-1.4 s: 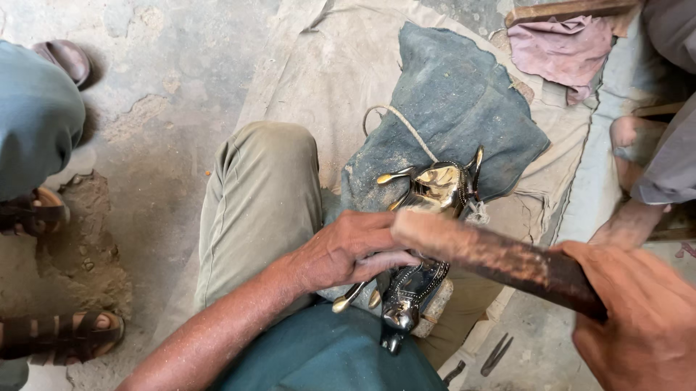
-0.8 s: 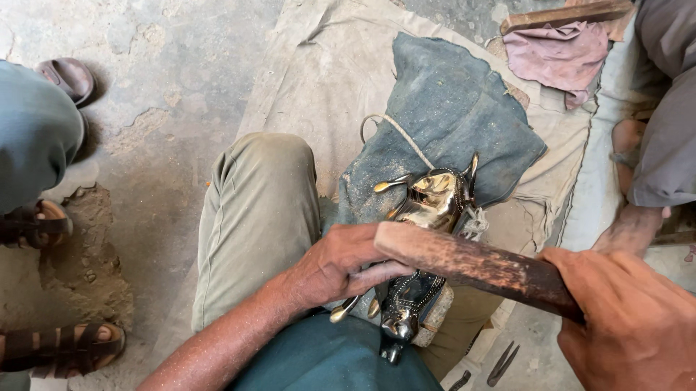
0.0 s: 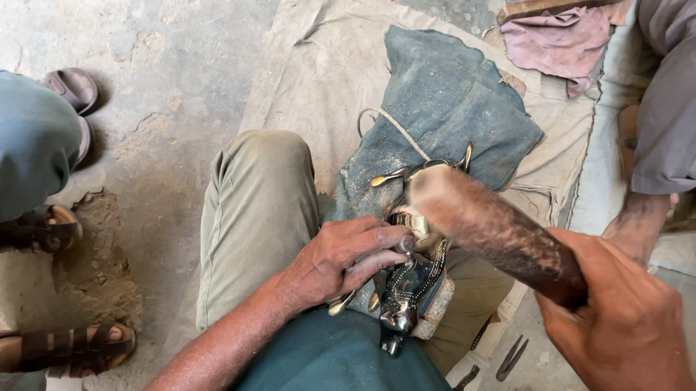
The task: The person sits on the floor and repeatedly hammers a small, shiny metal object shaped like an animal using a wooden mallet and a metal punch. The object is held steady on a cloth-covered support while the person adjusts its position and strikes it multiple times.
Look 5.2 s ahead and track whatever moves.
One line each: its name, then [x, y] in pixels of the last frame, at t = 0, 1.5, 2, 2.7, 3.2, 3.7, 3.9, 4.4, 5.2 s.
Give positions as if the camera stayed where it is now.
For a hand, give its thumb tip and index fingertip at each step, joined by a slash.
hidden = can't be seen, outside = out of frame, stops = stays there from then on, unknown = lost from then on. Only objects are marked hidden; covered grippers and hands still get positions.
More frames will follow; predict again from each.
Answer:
wooden mallet stick: [511, 241] [556, 258] [494, 263] [417, 300] [497, 296] [447, 258] [463, 235] [503, 292] [487, 309]
dark metal punch: [407, 244] [409, 248] [404, 253] [354, 244] [331, 252] [331, 243] [338, 232] [381, 233] [432, 249]
shiny brass animal figurine: [420, 250] [420, 250] [420, 250] [391, 259] [385, 254] [383, 246] [387, 232] [403, 231] [393, 235]
left hand: [397, 265]/[408, 239] [395, 268]/[409, 241] [385, 270]/[394, 251] [360, 263]/[357, 236] [345, 262]/[335, 251] [353, 260]/[340, 250] [361, 249]/[351, 239] [401, 256]/[406, 229] [411, 254]/[440, 231]
right hand: [546, 283]/[553, 231] [544, 286]/[564, 255] [542, 299]/[530, 256] [404, 357]/[396, 305] [446, 332]/[459, 308] [402, 298]/[415, 260] [424, 278]/[433, 234] [466, 326]/[482, 294] [436, 334]/[458, 316]

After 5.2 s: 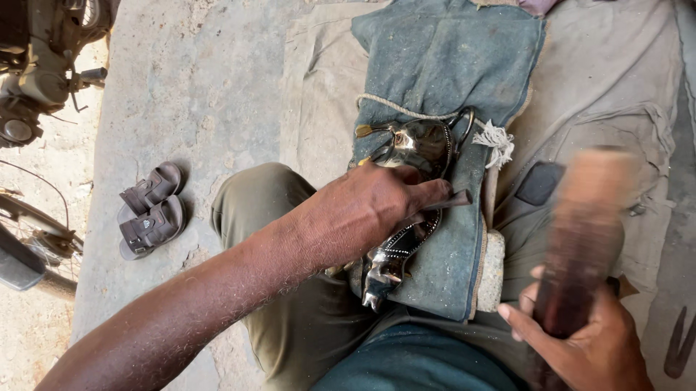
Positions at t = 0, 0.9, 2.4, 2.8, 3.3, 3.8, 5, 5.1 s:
wooden mallet stick: [573, 266] [520, 249] [616, 244] [576, 229] [577, 221] [563, 218] [585, 248] [606, 246]
dark metal punch: [444, 202] [440, 206] [435, 202] [430, 199] [427, 188] [424, 188] [451, 179] [465, 190]
left hand: [420, 214]/[448, 181] [412, 194]/[449, 182] [399, 202]/[437, 180] [404, 201]/[427, 177] [399, 207]/[422, 172] [403, 208]/[423, 179] [431, 207]/[438, 183] [451, 210]/[469, 186]
right hand: [514, 311]/[537, 283] [513, 308]/[529, 280] [523, 283]/[541, 281] [525, 293]/[543, 271] [524, 270]/[538, 247] [529, 280]/[544, 253] [537, 288]/[553, 263] [556, 306]/[578, 278]

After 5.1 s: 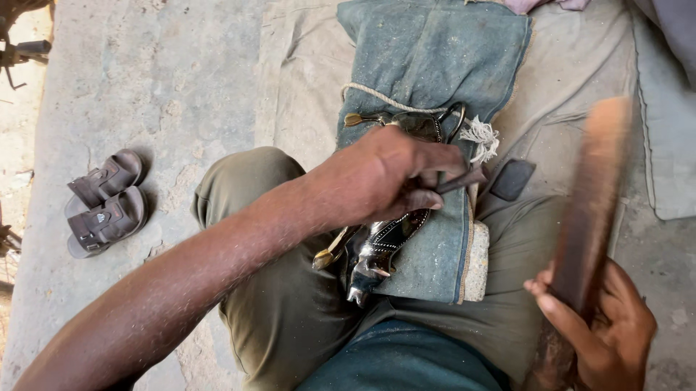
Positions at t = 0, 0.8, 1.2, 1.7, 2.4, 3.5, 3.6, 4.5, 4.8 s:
wooden mallet stick: [582, 239] [551, 277] [605, 295] [542, 261] [608, 247] [652, 215] [581, 207] [581, 195] [641, 180]
dark metal punch: [455, 182] [472, 220] [473, 216] [476, 208] [474, 198] [459, 180] [457, 178] [441, 174] [440, 178]
left hand: [441, 203]/[459, 179] [455, 229]/[498, 215] [451, 226]/[501, 208] [457, 223]/[505, 196] [445, 221]/[490, 188] [431, 203]/[471, 154] [437, 204]/[476, 154] [429, 199]/[456, 158] [424, 203]/[455, 159]
right hand: [535, 297]/[556, 270] [524, 309]/[541, 295] [512, 300]/[529, 293] [516, 299]/[530, 284] [536, 284]/[554, 268] [571, 249]/[584, 231] [576, 253]/[588, 233] [576, 251]/[586, 223] [558, 242]/[571, 215]

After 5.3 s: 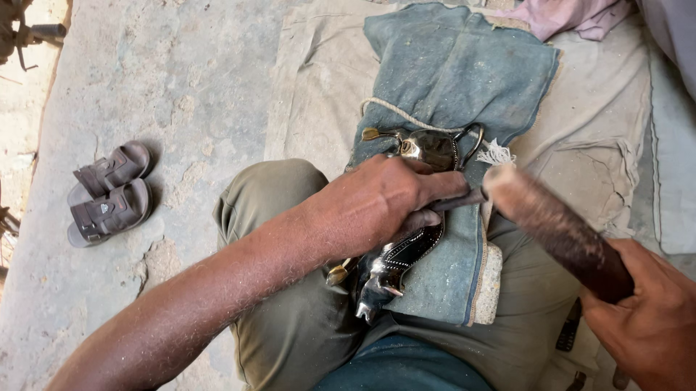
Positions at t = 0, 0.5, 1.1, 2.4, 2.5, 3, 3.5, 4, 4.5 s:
wooden mallet stick: [565, 236] [617, 226] [567, 235] [544, 239] [624, 238] [621, 214] [539, 212] [601, 233] [653, 307]
dark metal punch: [457, 201] [454, 200] [454, 209] [444, 212] [443, 209] [437, 203] [430, 192] [462, 210] [471, 217]
left hand: [438, 224]/[470, 185] [440, 220]/[468, 181] [427, 218]/[463, 189] [408, 204]/[449, 192] [419, 215]/[453, 187] [425, 225]/[449, 182] [412, 217]/[431, 179] [447, 235]/[469, 197] [452, 233]/[483, 199]
right hand: [579, 284]/[586, 262] [572, 277]/[589, 257] [556, 283]/[570, 254] [551, 281]/[563, 253] [555, 277]/[568, 252] [553, 270]/[562, 247] [553, 275]/[551, 249] [549, 286]/[559, 260] [583, 309]/[612, 292]

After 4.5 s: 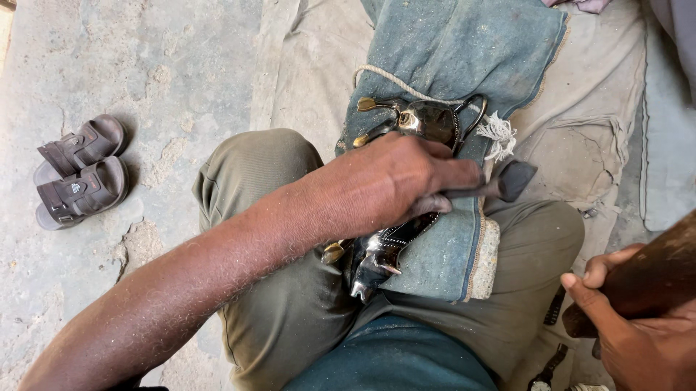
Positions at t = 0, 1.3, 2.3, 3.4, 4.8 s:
wooden mallet stick: [644, 280] [566, 229] [615, 227] [631, 288] [588, 216]
dark metal punch: [472, 191] [468, 199] [454, 206] [450, 187] [449, 178]
left hand: [452, 209]/[485, 172] [454, 216]/[498, 186] [439, 225]/[478, 185] [438, 211]/[460, 169] [439, 201]/[456, 162]
right hand: [575, 284]/[604, 267] [560, 277]/[572, 250] [560, 284]/[573, 266] [583, 280]/[624, 271] [597, 260]/[609, 256]

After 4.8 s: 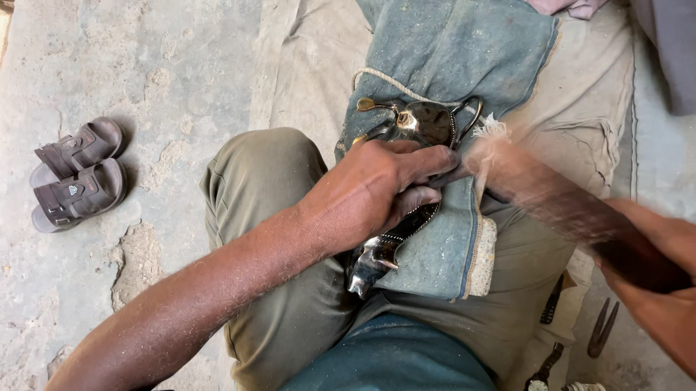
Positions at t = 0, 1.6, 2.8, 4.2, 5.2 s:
wooden mallet stick: [582, 215] [665, 219] hidden [542, 279] [601, 321]
dark metal punch: [448, 176] [452, 185] hidden [458, 207] [456, 210]
left hand: [438, 198]/[454, 159] [431, 205]/[460, 166] [426, 198]/[425, 172] [437, 218]/[478, 197] [436, 191]/[479, 194]
right hand: [592, 259]/[602, 255] [596, 260]/[612, 240] unknown

